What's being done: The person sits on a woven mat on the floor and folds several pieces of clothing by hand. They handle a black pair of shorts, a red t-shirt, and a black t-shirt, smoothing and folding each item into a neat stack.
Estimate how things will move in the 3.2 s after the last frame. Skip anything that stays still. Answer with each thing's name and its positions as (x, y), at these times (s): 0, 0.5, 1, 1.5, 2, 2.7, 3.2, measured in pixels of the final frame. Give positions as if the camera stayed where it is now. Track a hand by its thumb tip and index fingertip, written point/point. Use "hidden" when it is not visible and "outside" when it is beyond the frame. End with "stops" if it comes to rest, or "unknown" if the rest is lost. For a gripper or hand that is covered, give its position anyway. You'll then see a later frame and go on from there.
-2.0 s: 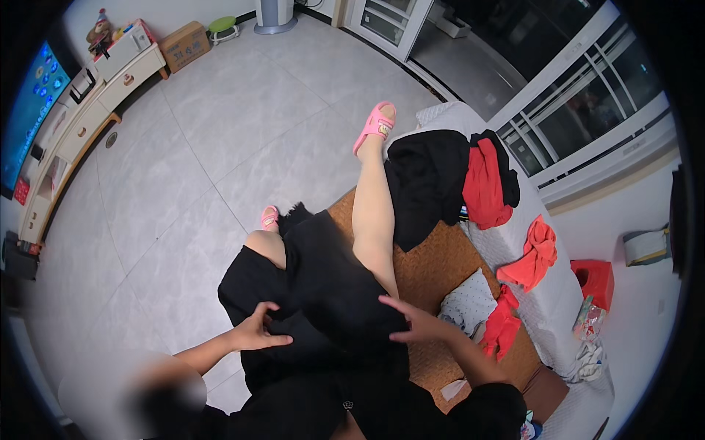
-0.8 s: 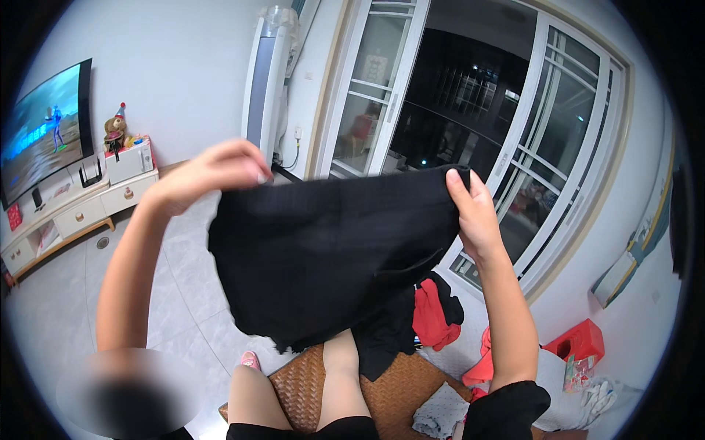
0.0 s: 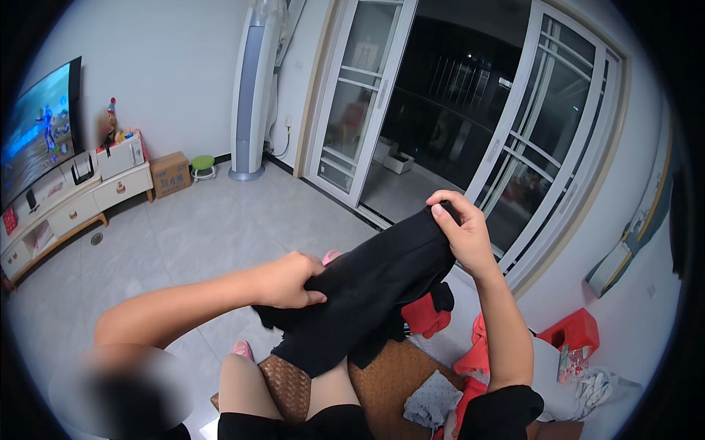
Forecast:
black pants with frayed hems: (363, 288) (368, 305) (363, 305) (344, 288) (332, 267) (334, 283) (356, 299)
left hand: (325, 295)/(321, 282) (337, 305)/(325, 296) (328, 304)/(313, 283) (325, 238)/(330, 232) (312, 241)/(304, 172) (276, 260)/(273, 264) (305, 318)/(321, 315)
right hand: (434, 211)/(430, 204) (439, 292)/(443, 276) (441, 284)/(452, 275) (409, 280)/(403, 260) (398, 227)/(404, 218) (412, 227)/(414, 220) (430, 233)/(430, 225)

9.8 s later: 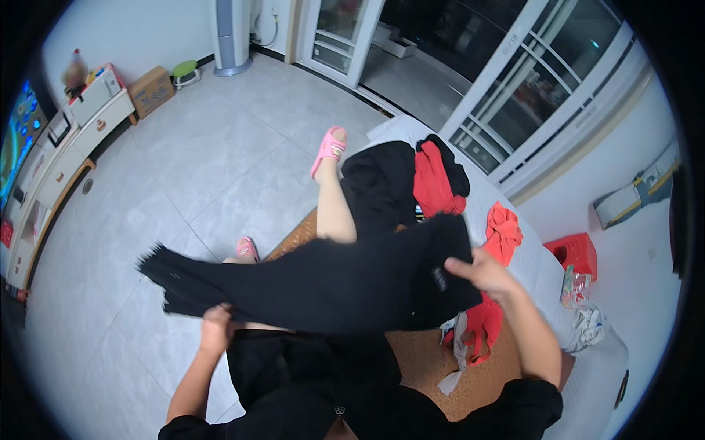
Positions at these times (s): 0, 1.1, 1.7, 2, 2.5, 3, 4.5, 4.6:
black pants with frayed hems: (325, 286) (326, 292) (339, 294) (333, 294) (328, 295) (327, 301) (271, 294) (273, 294)
left hand: (228, 321)/(230, 317) (374, 313)/(373, 312) (395, 315)/(385, 325) (409, 315)/(397, 319) (408, 311)/(394, 319) (418, 344)/(420, 333) (217, 311)/(214, 313) (217, 309)/(214, 312)
right hand: (445, 264)/(442, 254) (406, 313)/(404, 308) (428, 305)/(427, 302) (427, 306)/(428, 300) (431, 303)/(430, 297) (422, 310)/(428, 301) (254, 328)/(251, 324) (253, 324)/(250, 321)

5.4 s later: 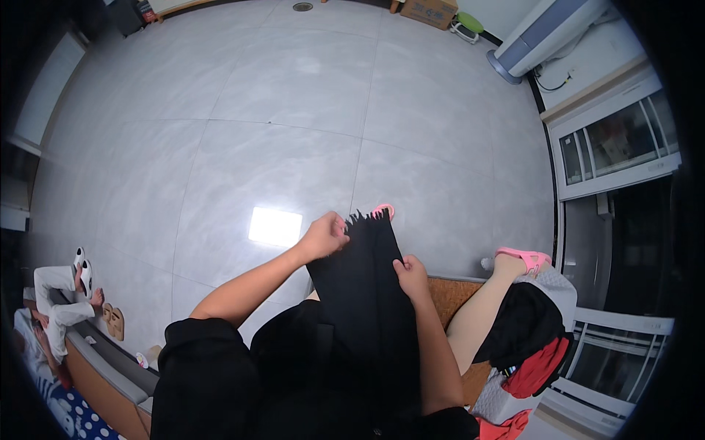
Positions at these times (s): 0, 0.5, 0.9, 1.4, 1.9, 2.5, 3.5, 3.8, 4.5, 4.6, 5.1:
black pants with frayed hems: (372, 313) (370, 315) (367, 313) (370, 305) (376, 319) (362, 322) (416, 348) (441, 395) (466, 403) (448, 396) (391, 348)
left hand: (347, 246)/(347, 223) (350, 238)/(344, 239) (308, 254)/(299, 259) (309, 234)/(306, 236) (306, 264)/(311, 280) (309, 268)/(320, 261) (420, 253)/(423, 243) (405, 423)/(440, 420) (412, 338)/(422, 334) (397, 320)/(406, 315) (367, 283)/(377, 277)
right hand: (394, 261)/(396, 265) (401, 262)/(401, 270) (389, 257)/(391, 262) (360, 332)/(368, 329) (350, 337)/(356, 324) (390, 274)/(398, 270) (463, 366)/(455, 347) (470, 407)/(455, 393) outside/(506, 435) outside/(485, 430) (401, 382)/(386, 384)

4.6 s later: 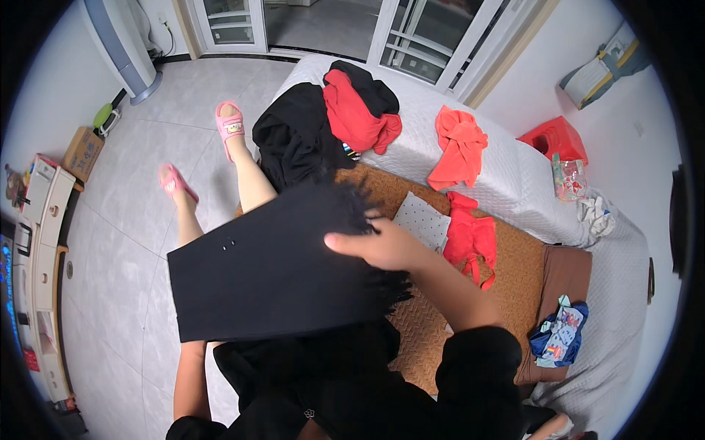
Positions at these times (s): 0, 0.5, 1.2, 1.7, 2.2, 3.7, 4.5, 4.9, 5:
black pants with frayed hems: (281, 269) (270, 292) (283, 272) (256, 276) (232, 241) (211, 257) (343, 220) (364, 191) (369, 183)
left hand: (212, 301)/(214, 289) (192, 313)/(193, 303) (225, 328)/(226, 319) (198, 328)/(202, 325) (196, 225)/(194, 217) (301, 305)/(313, 304) (259, 239)/(260, 237) (329, 252)/(322, 232) (335, 242)/(321, 217)
right hand: (327, 242)/(316, 234) (298, 298)/(311, 309) (348, 267)/(352, 269) (352, 265)/(350, 273) (410, 286)/(403, 269) (283, 259)/(260, 234) (383, 235)/(383, 223) (353, 229)/(350, 237) (357, 229)/(354, 238)

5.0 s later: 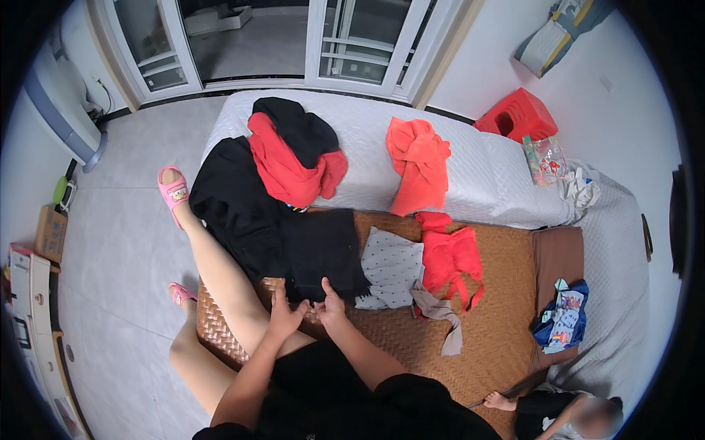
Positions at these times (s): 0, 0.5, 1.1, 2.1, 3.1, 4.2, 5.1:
black pants with frayed hems: (319, 255) (354, 258) (320, 265) stops
gray dotted garment: (390, 268) (390, 268) (412, 273) (353, 255) stops
dark red t-shirt: (292, 166) (292, 166) (292, 166) (292, 166) (292, 166) outside (264, 366)
black t-shirt with colorful print: (301, 129) (301, 129) (301, 129) (301, 129) (301, 129) (315, 136) (285, 190)
left hand: (305, 302)/(284, 279) (328, 291)/(308, 273) (351, 306)/(358, 274) (326, 267)/(326, 266) (314, 337)/(315, 327) (226, 366)/(228, 362) (243, 384)/(243, 359)
right hand: (326, 279)/(325, 287) (343, 294)/(336, 297) (420, 292)/(415, 295) (359, 280)/(357, 276) (302, 192)/(293, 171) outside (307, 344)/(303, 334)

